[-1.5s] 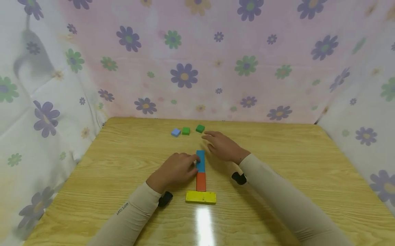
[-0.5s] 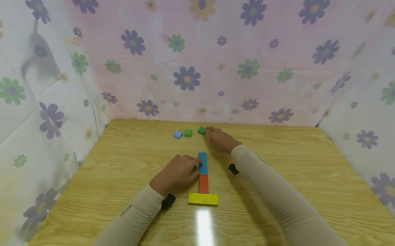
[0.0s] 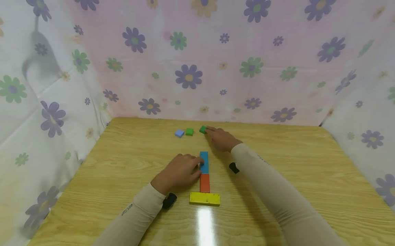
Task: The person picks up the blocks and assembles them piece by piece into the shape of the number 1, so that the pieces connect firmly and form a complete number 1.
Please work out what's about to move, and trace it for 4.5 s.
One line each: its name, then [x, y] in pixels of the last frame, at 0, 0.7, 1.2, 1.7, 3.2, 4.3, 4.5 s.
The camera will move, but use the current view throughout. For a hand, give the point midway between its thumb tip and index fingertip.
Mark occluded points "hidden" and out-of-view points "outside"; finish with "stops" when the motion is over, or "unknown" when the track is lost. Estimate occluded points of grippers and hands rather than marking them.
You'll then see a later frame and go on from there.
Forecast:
dark green square block: [203, 129] [204, 131] [204, 135] [205, 139] [205, 145] stops
right hand: [211, 135] [211, 135] [213, 138] [212, 144] [213, 150] [210, 153] [211, 153]

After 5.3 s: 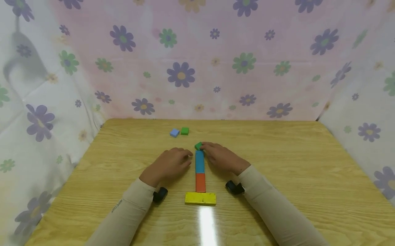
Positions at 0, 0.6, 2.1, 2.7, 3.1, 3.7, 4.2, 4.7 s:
green square block: [185, 131] [185, 131] [185, 131] [185, 131] [185, 132] [184, 134] [184, 136] [184, 139]
left hand: [195, 160] [195, 149] [189, 138] stops

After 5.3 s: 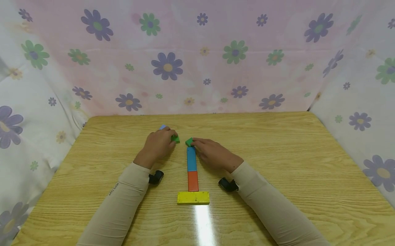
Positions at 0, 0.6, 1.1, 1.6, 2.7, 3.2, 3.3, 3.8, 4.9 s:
green square block: [175, 139] [176, 142] [176, 145] [179, 146] [181, 147] stops
left hand: [180, 139] [181, 142] [181, 146] [182, 148] [185, 148] stops

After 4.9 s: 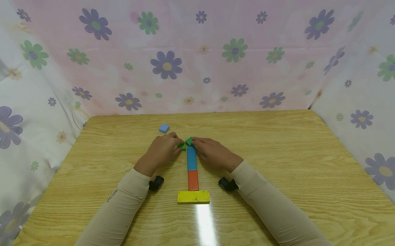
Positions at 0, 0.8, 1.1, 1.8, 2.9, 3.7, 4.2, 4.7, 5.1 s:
light blue square block: [164, 128] [164, 128] [164, 128] [164, 128] [165, 129] [167, 135] [167, 139] [168, 144] [169, 147]
left hand: [186, 148] [184, 143] [181, 139] [174, 134] [172, 134] [173, 137] [170, 143] [174, 145] [175, 150]

